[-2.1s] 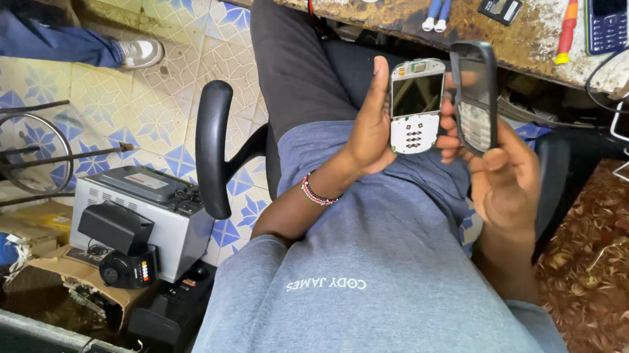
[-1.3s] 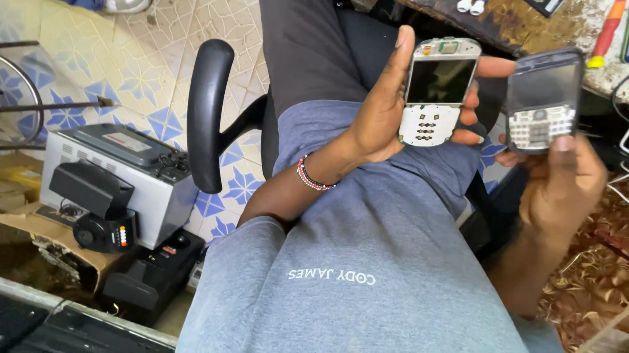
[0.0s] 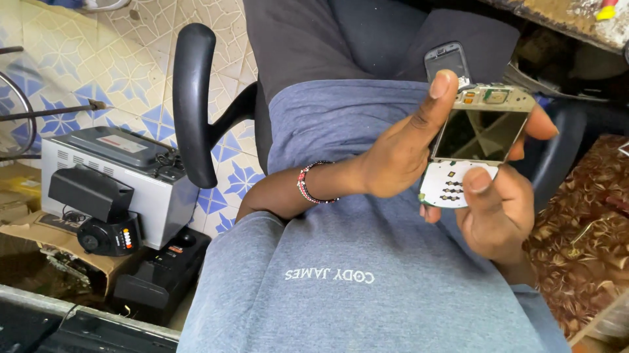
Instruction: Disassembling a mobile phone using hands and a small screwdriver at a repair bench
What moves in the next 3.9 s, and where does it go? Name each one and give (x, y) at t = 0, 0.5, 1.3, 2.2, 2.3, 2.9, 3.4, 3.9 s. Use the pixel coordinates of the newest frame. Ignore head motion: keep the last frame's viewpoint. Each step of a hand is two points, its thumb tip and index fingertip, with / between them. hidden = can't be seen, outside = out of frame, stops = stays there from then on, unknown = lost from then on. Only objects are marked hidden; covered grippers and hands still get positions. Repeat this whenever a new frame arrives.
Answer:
opened phone body with screen and white keypad board: (476, 145) (465, 161) (463, 169) (465, 165) (464, 156) (472, 157) (459, 140) (490, 143)
left hand: (436, 96)/(496, 117) (427, 96)/(484, 186) (421, 105)/(494, 172) (432, 94)/(474, 176) (431, 91)/(521, 118) (459, 144)/(511, 132) (437, 128)/(429, 76) (451, 149)/(512, 152)
right hand: (477, 171)/(440, 199) (441, 215)/(423, 224) (432, 211)/(418, 226) (433, 204)/(423, 221) (439, 195)/(423, 218) (433, 175)/(431, 175) (445, 186)/(430, 200) (491, 166)/(529, 160)

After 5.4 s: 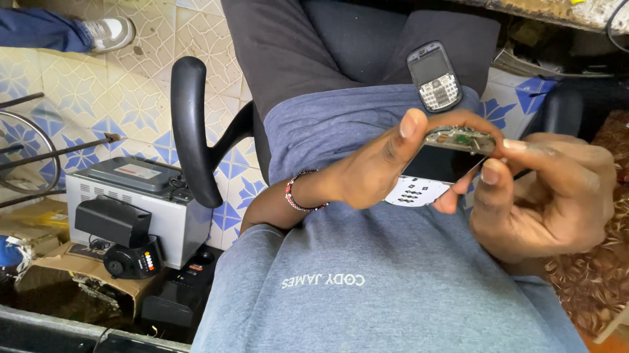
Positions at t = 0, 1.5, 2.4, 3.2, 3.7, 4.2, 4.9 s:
opened phone body with screen and white keypad board: (439, 167) (446, 165) (440, 167) (457, 164) (431, 146) (417, 113) (438, 138)
left hand: (413, 111)/(502, 152) (427, 133)/(496, 155) (401, 107)/(496, 159) (411, 166)/(489, 157) (405, 128)/(432, 110) (438, 128)/(447, 79) (454, 200)/(467, 91)
right hand: (494, 162)/(511, 150) (478, 154)/(494, 141) (484, 170)/(510, 152) (464, 162)/(496, 154) (450, 163)/(494, 123) (423, 181)/(448, 145) (465, 221)/(468, 169)

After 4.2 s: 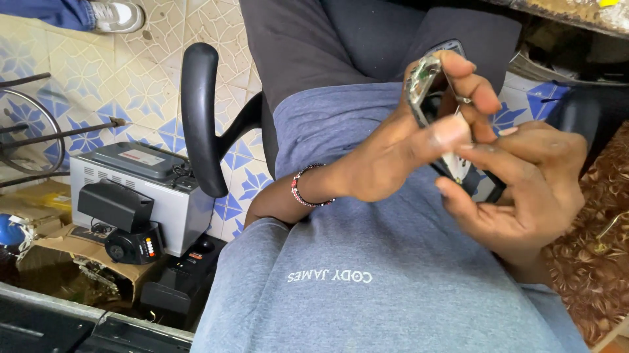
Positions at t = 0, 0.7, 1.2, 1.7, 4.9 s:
opened phone body with screen and white keypad board: (437, 110) (459, 136) (467, 142) (475, 133) (440, 88)
left hand: (458, 126)/(471, 76) (471, 200)/(493, 89) (478, 205)/(505, 101) (487, 193)/(489, 86) (458, 79)/(463, 54)
right hand: (436, 181)/(464, 144) (478, 222)/(485, 170) (486, 191)/(493, 170) (507, 166)/(504, 150) unknown

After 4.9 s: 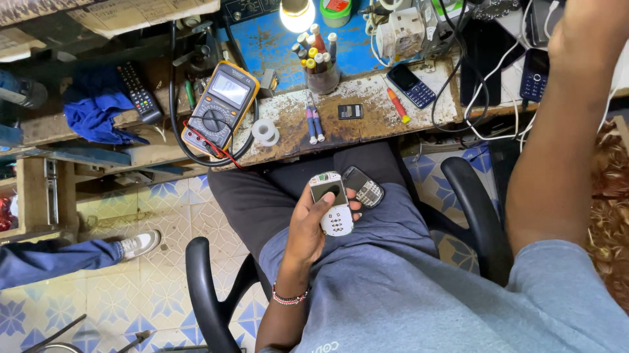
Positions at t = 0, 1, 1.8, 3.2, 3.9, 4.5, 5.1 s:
opened phone body with screen and white keypad board: (331, 203) (335, 206) (307, 191) (302, 187) (300, 189) (298, 189) (302, 185)
small thin metal pry tool: hidden (357, 212) (337, 192) (323, 186) (322, 186) (321, 186) (325, 192)
left hand: (334, 195)/(336, 181) (356, 208)/(327, 178) (323, 190)/(310, 172) (313, 185)/(306, 174) (313, 187)/(306, 180) (312, 189)/(303, 181) (314, 188)/(303, 170)

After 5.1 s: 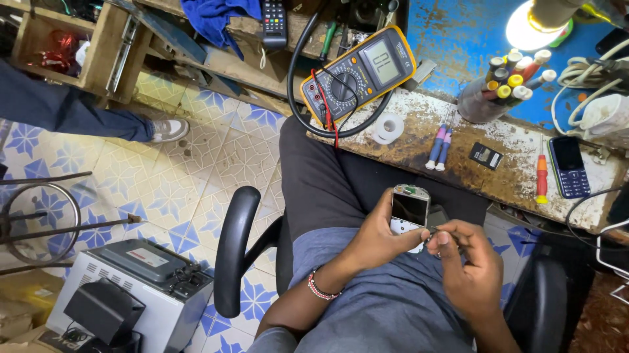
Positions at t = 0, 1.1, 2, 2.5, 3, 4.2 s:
opened phone body with screen and white keypad board: (409, 215) (429, 264) (431, 266) (429, 264) (423, 255) (431, 260)
small thin metal pry tool: (430, 236) (448, 290) (451, 293) (451, 288) (447, 276) (454, 282)
left hand: (426, 230)/(416, 198) (443, 298)/(446, 238) (448, 300)/(441, 245) (448, 295)/(437, 240) (446, 288)/(427, 232) (451, 290)/(430, 234)
right hand: (442, 235)/(442, 228) (459, 295)/(458, 285) (461, 297)/(462, 288) (462, 292)/(464, 283) (458, 281)/(455, 272) (464, 287)/(467, 279)

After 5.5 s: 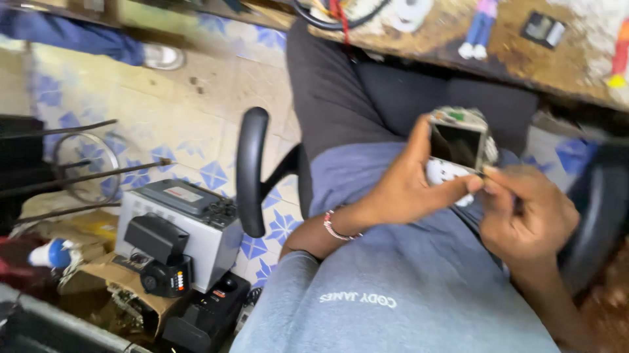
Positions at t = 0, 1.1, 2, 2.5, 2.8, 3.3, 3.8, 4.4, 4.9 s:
opened phone body with screen and white keypad board: (456, 153) (461, 138) (466, 140) (470, 137) stops
small thin metal pry tool: (484, 179) (481, 163) (485, 167) (487, 159) (487, 156) (488, 156) (487, 153) (485, 155) (487, 159)
left hand: (475, 179)/(463, 118) (468, 163)/(471, 120) (467, 168)/(472, 121) (469, 167)/(477, 116) (470, 165)/(476, 116) (470, 167)/(472, 124) (469, 164)/(471, 121) (467, 163)/(473, 119) (470, 165)/(476, 114)
right hand: (494, 178)/(491, 170) (489, 164)/(483, 163) (492, 163)/(482, 167) (489, 156)/(479, 164) (487, 157)/(487, 157) (484, 152)/(478, 166) (484, 149)/(479, 156) (480, 149)/(473, 162) (482, 153)/(473, 162)

